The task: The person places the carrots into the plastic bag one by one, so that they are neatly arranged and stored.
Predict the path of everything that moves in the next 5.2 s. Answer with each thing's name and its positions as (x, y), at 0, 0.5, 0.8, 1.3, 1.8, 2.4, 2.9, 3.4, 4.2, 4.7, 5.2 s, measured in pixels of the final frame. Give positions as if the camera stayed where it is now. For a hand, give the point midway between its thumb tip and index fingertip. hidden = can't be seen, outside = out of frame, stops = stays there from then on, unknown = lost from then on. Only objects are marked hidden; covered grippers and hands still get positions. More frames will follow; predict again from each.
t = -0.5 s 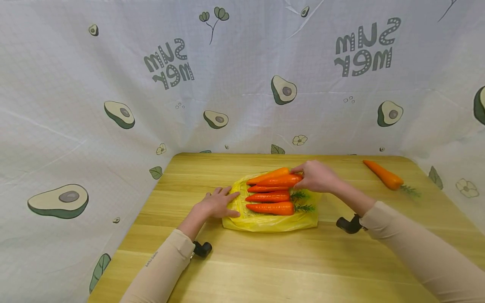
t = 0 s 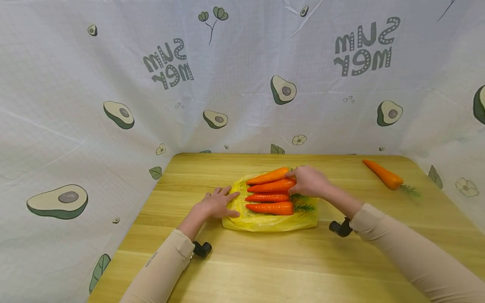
right hand: (296, 186) (293, 188) (293, 187) (297, 181) (318, 167) (345, 158) (369, 153) (385, 156) (402, 166) (401, 175) (402, 186)

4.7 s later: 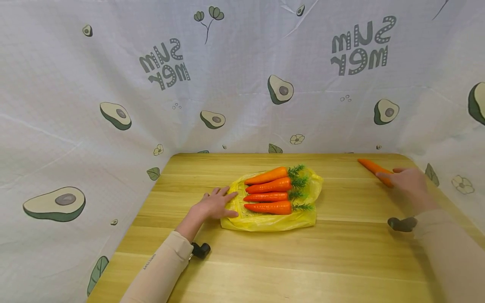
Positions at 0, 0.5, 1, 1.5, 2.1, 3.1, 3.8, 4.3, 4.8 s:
light orange carrot: (378, 172) (378, 172) (378, 172) (379, 172) (371, 164) (340, 152) (315, 160) (300, 169) (288, 181)
right hand: (398, 174) (399, 185) (394, 181) (398, 185) (395, 170) (362, 158) (338, 163) (324, 172) (310, 185)

